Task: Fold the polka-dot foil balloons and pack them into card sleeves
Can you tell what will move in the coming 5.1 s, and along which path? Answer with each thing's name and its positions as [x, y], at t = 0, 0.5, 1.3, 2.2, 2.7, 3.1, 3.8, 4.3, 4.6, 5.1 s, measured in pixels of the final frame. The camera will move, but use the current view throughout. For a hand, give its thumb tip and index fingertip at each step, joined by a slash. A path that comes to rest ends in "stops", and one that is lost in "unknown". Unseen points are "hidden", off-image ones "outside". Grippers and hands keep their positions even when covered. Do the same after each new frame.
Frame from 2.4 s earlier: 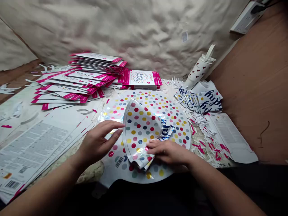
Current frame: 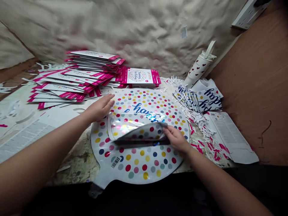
polka-dot foil birthday balloon: [137, 128] [138, 124] [146, 146] [144, 125] [199, 100] [198, 99] hidden hidden hidden hidden
polka-dot foil birthday balloon: [142, 153] [142, 153] [142, 153] [142, 153] [142, 153] [142, 153] [142, 136] [139, 132] [141, 137] [139, 134]
left hand: [113, 102]/[113, 96] [142, 153]/[142, 133] [136, 153]/[147, 144] [136, 123]/[132, 125] [154, 125]/[156, 132] [157, 178]/[162, 171] [150, 165]/[141, 156] [121, 161]/[131, 153] [102, 160]/[110, 146] [96, 157]/[111, 146]
right hand: [163, 130]/[160, 134] [156, 123]/[157, 117] [163, 145]/[158, 130] [139, 126]/[138, 117] [200, 111]/[205, 97] [198, 93]/[201, 90] [159, 162]/[153, 158] [156, 149]/[156, 152] [159, 159]/[157, 158] [186, 153]/[173, 146]

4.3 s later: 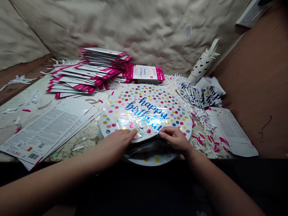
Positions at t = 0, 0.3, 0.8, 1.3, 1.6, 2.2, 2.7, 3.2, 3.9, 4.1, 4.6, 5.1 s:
polka-dot foil birthday balloon: [145, 117] [146, 121] [144, 118] [143, 103] [141, 100] [143, 101] [140, 101] [120, 98] [122, 90] [170, 61] [144, 120] [146, 114]
left hand: [128, 144]/[136, 138] [111, 142]/[118, 132] [105, 140]/[119, 132] [116, 103]/[111, 108] [125, 123]/[125, 113] [131, 125]/[129, 114] [154, 131]/[147, 114] [133, 133]/[136, 130] [119, 131]/[119, 115] [120, 130]/[118, 111] [148, 117]/[156, 114] [129, 105]/[131, 100]
right hand: [159, 134]/[159, 138] [162, 143]/[160, 143] [186, 143]/[174, 136] [172, 103]/[176, 107] [169, 97]/[174, 98] [178, 119]/[185, 112] [176, 102]/[184, 98] [116, 123]/[108, 107] [136, 97]/[133, 96] [179, 72]/[179, 72] [162, 137]/[154, 136] [168, 119]/[169, 126]

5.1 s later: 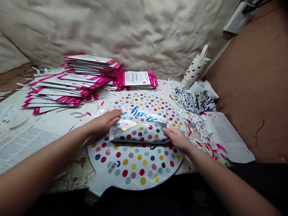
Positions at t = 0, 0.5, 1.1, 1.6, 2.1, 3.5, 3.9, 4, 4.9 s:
polka-dot foil birthday balloon: [139, 129] [140, 126] [139, 133] [142, 148] [135, 125] [196, 100] hidden hidden hidden
polka-dot foil birthday balloon: [139, 153] [139, 153] [139, 153] [139, 153] [139, 153] [139, 153] [146, 132] [146, 135] [132, 142]
left hand: [120, 117]/[123, 110] [146, 155]/[144, 134] [131, 142]/[138, 130] [128, 154]/[138, 146] [134, 129]/[127, 133] unknown
right hand: [163, 130]/[166, 138] [157, 131]/[160, 124] [156, 154]/[151, 143] [153, 151]/[144, 151] [144, 117]/[143, 115] [193, 97]/[196, 96] [185, 99]/[187, 96] [170, 126]/[167, 123] [152, 155]/[151, 159]

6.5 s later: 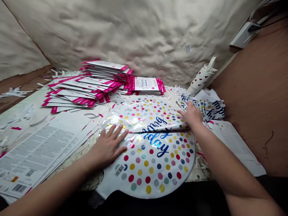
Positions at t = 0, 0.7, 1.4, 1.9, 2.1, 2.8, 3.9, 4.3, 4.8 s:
polka-dot foil birthday balloon: [146, 117] [144, 117] [147, 117] [133, 114] [133, 113] [163, 98] [144, 147] [142, 137] [144, 131]
left hand: [126, 146]/[128, 132] [153, 146]/[148, 128] [157, 149]/[149, 128] unknown
right hand: [174, 111]/[181, 106] [172, 143]/[176, 130] [179, 114]/[185, 110] [122, 138]/[114, 122] [123, 138]/[120, 126] [173, 125]/[168, 122] [165, 156]/[158, 155] [173, 150]/[168, 152] [165, 129]/[167, 129]

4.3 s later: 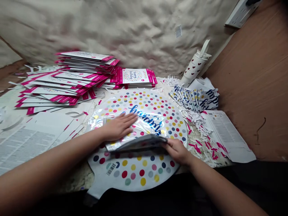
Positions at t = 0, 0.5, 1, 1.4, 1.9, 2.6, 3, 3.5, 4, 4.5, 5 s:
polka-dot foil birthday balloon: [135, 132] [134, 127] [135, 130] [139, 141] [138, 146] [135, 128] [132, 128] [221, 83] [205, 92] hidden hidden
polka-dot foil birthday balloon: [140, 159] [140, 159] [140, 159] [140, 159] [140, 159] [140, 159] [140, 159] [140, 159] [139, 149] [138, 138] [136, 138]
left hand: [132, 128]/[138, 118] [141, 157]/[138, 135] [133, 147]/[134, 131] [129, 153]/[141, 143] [124, 154]/[134, 150] [128, 123]/[123, 129] [134, 125]/[129, 128] [147, 183]/[166, 163] unknown
right hand: [162, 144]/[157, 147] [155, 124]/[157, 123] [152, 145]/[147, 142] [155, 145]/[157, 127] [154, 152]/[141, 142] [130, 132]/[128, 121] [130, 143]/[129, 122] [219, 92]/[226, 85] [199, 89]/[208, 87] [150, 166]/[149, 157] [163, 168]/[153, 164]

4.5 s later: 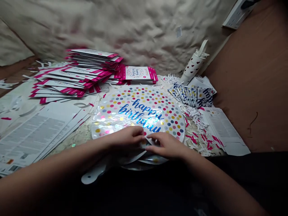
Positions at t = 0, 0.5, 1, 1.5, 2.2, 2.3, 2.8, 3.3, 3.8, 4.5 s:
polka-dot foil birthday balloon: [139, 120] [136, 120] [137, 120] [138, 103] [134, 104] [133, 104] [117, 104] [109, 100] [137, 77] [126, 120]
left hand: [145, 140]/[142, 143] [98, 144]/[105, 124] [98, 129]/[108, 124] [112, 116]/[113, 108] [123, 129]/[124, 117] [133, 129]/[130, 115] [147, 133]/[141, 117] [97, 127]/[105, 123] [116, 136]/[114, 116] [112, 106]/[109, 91]
right hand: [149, 149]/[148, 143] [161, 151]/[152, 147] [180, 132]/[173, 127] [168, 102]/[171, 105] [172, 124]/[174, 114] [171, 128]/[172, 118] [127, 102]/[137, 86] [114, 126]/[110, 116] [141, 89]/[140, 89] [151, 139]/[145, 137]

